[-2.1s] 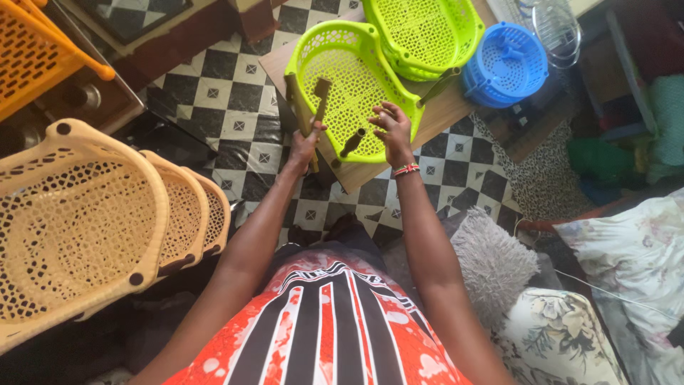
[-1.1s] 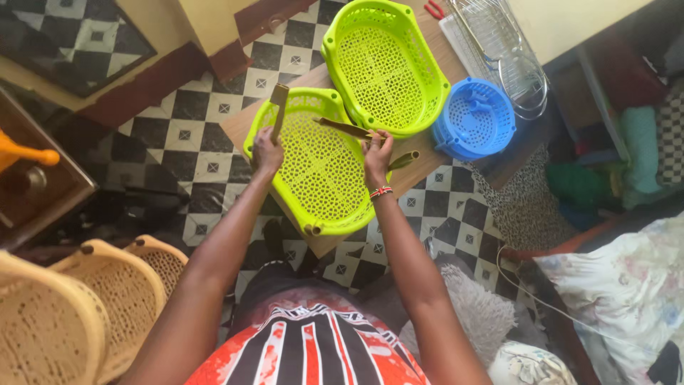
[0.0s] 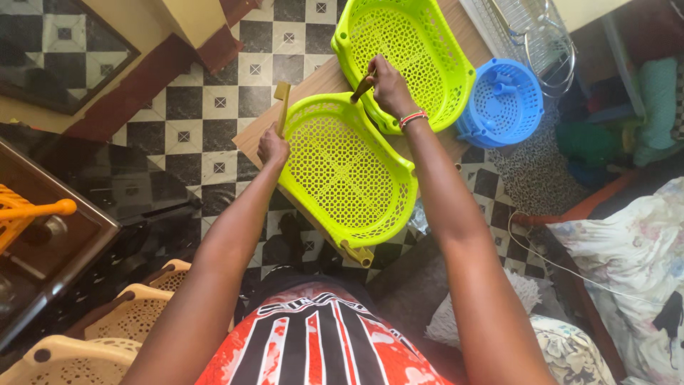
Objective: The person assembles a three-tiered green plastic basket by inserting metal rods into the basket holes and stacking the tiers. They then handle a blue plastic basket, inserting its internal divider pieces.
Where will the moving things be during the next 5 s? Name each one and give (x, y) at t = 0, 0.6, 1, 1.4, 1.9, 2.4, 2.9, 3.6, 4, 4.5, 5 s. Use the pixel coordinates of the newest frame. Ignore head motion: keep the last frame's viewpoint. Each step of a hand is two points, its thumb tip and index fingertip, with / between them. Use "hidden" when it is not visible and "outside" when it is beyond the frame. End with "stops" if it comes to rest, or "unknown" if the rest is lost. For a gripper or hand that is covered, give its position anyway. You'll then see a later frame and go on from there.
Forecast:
olive-brown support rod: (364, 84) (367, 95) (382, 85) stops
olive-brown support rod: (281, 113) (289, 111) (302, 145) (306, 154) (308, 156) (281, 165) (282, 163) (322, 183) stops
left hand: (282, 137)/(278, 124) (281, 139)/(282, 122) (288, 163)/(305, 154) (279, 158)/(268, 147) (280, 158)/(277, 161) (277, 160)/(279, 157) (275, 161)/(272, 156) (411, 176)/(407, 162) (428, 99)/(425, 95) (384, 112)/(365, 108) (387, 111)/(375, 108)
right hand: (371, 78)/(374, 71) (362, 80)/(367, 48) (320, 138)/(304, 125) (321, 160)/(329, 148) (329, 157)/(334, 144) (285, 165)/(286, 158) (282, 172)/(275, 148) (522, 134)/(522, 122) (521, 126)/(521, 119) (475, 88)/(485, 66) (479, 75)/(477, 62)

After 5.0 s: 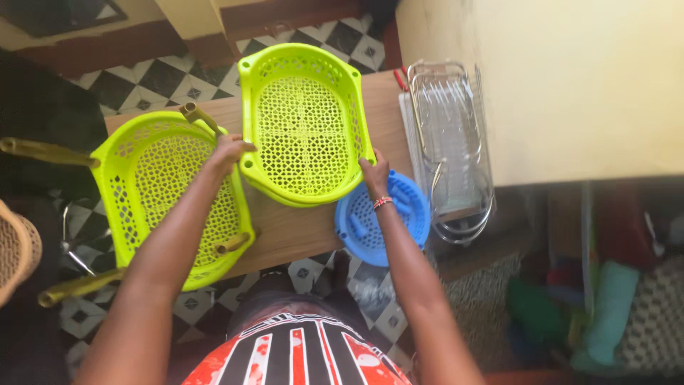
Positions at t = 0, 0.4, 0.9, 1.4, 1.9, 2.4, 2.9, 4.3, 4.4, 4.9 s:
green perforated plastic basket: (305, 124) (320, 123) (269, 127) (177, 143) (75, 164) (75, 158) (75, 166) (66, 169) (76, 170) (65, 168)
left hand: (256, 147)/(252, 141) (265, 124)/(264, 119) (245, 184)/(229, 175) (55, 312)/(92, 232) outside (6, 269)/outside (11, 249)/outside (40, 243)/(17, 225) (39, 244)/(15, 229) (29, 251)/(11, 242)
right hand: (360, 158)/(367, 147) (397, 162)/(392, 148) (408, 151)/(383, 130) (318, 137)/(295, 130) (265, 77)/(244, 69) (184, 192)/(185, 137) (176, 182)/(177, 137) (183, 212)/(192, 197) (197, 208)/(203, 197) (193, 206)/(198, 201)

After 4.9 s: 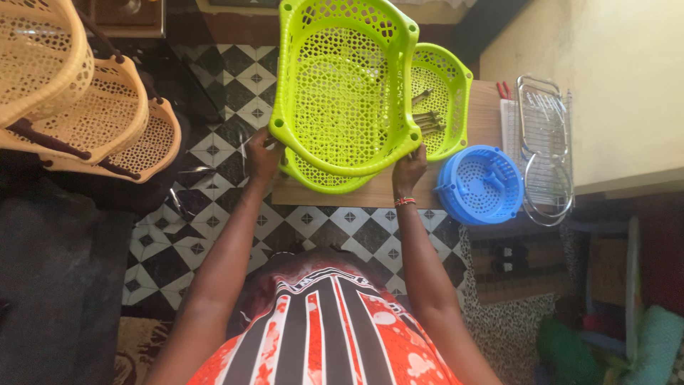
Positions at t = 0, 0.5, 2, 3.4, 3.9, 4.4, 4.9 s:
green perforated plastic basket: (345, 83) (340, 74) (347, 85) (330, 103) stops
left hand: (286, 141)/(281, 130) (278, 130)/(277, 121) (267, 116)/(274, 115) (275, 38)/(277, 27) (265, 35)/(272, 29) (265, 30)/(275, 28) (262, 28)/(274, 23)
right hand: (406, 143)/(410, 140) (398, 136)/(401, 127) (430, 83)/(422, 82) (407, 32)/(394, 47) (389, 57)/(386, 48) stops

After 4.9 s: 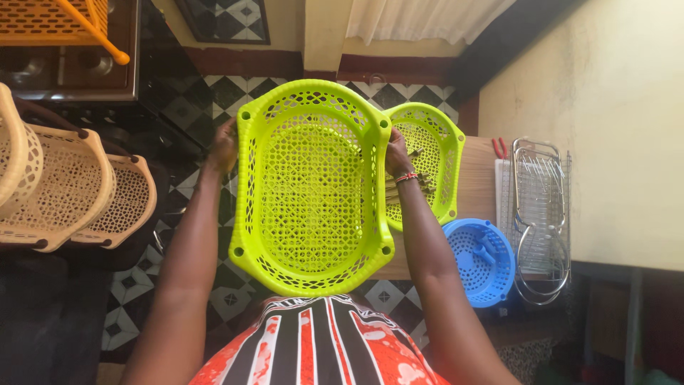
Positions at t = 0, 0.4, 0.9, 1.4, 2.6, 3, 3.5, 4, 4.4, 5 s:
green perforated plastic basket: (312, 187) (309, 194) (312, 187) (313, 190) (300, 171) (300, 155) (307, 175) stops
left hand: (241, 122)/(255, 114) (250, 120)/(258, 122) (262, 93)/(246, 83) (283, 104)/(256, 110) (244, 185)/(208, 160) (253, 190)/(220, 166) (383, 228)/(388, 217) (430, 209)/(427, 198) (409, 186)/(400, 167) (417, 198)/(407, 192)
right hand: (374, 136)/(373, 129) (372, 125)/(363, 128) (373, 95)/(382, 88) (352, 112)/(370, 100) (369, 175)/(388, 147) (356, 182)/(376, 160) (420, 214)/(426, 206) (443, 201)/(439, 196) (420, 197)/(417, 196) (418, 195)/(418, 191)

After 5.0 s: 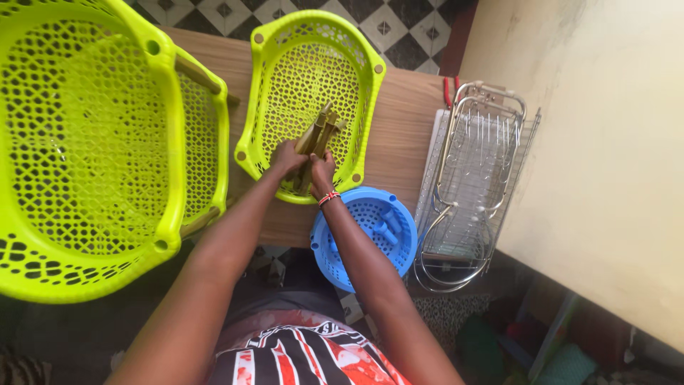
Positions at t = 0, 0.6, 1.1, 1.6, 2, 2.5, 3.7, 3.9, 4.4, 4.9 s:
olive-brown support rod: hidden (326, 177) (264, 217) (159, 225) (164, 224) (123, 233) (58, 229) (57, 226) (69, 226) (66, 248)
olive-brown support rod: hidden (266, 164) (140, 271) outside outside outside outside outside outside outside
olive-brown support rod: hidden hidden hidden (2, 224) outside outside outside outside outside outside
left hand: (309, 156)/(301, 145) (303, 200)/(284, 173) (233, 260)/(220, 233) (44, 251)/(50, 228) (18, 247)/(22, 214) (8, 255)/(14, 218) (2, 253)/(2, 219) outside (24, 234)/(35, 218) outside
right hand: (312, 152)/(314, 145) (323, 183)/(321, 170) (269, 234)/(256, 213) (168, 266)/(152, 241) (121, 233)/(153, 236) (93, 269)/(113, 191) (32, 264)/(35, 260) (36, 259)/(42, 258) (67, 272)/(38, 249) (46, 232)/(24, 192)

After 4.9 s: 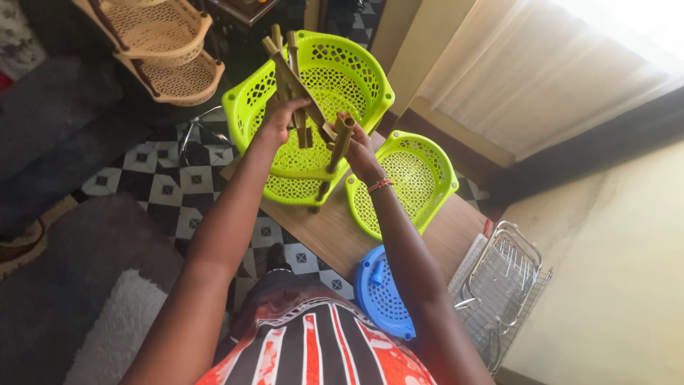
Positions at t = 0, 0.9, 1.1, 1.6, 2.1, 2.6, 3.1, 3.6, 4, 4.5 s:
olive-brown support rod: (299, 91) (331, 61) (349, 45) (383, 44) (375, 13) (375, 22) (350, 15) stops
olive-brown support rod: (297, 80) (302, 36) (320, 41) (347, 70) (352, 69) (344, 68) (283, 50) outside outside outside
olive-brown support rod: (281, 70) (293, 12) (308, 21) (337, 46) (342, 43) (333, 42) (264, 22) outside outside outside
left hand: (309, 101)/(301, 86) (307, 36)/(307, 33) (328, 47)/(325, 46) (353, 78)/(348, 67) (359, 81)/(350, 68) (348, 70)/(344, 69) (287, 46)/(285, 52) (245, 11)/(243, 11) (266, 25)/(265, 19) (272, 26)/(270, 20)
right hand: (337, 135)/(337, 116) (366, 107)/(375, 98) (382, 91)/(400, 78) (389, 57)/(396, 59) (373, 36)/(379, 37) (369, 48)/(381, 47) (296, 79)/(293, 83) (302, 3)/outside outside outside

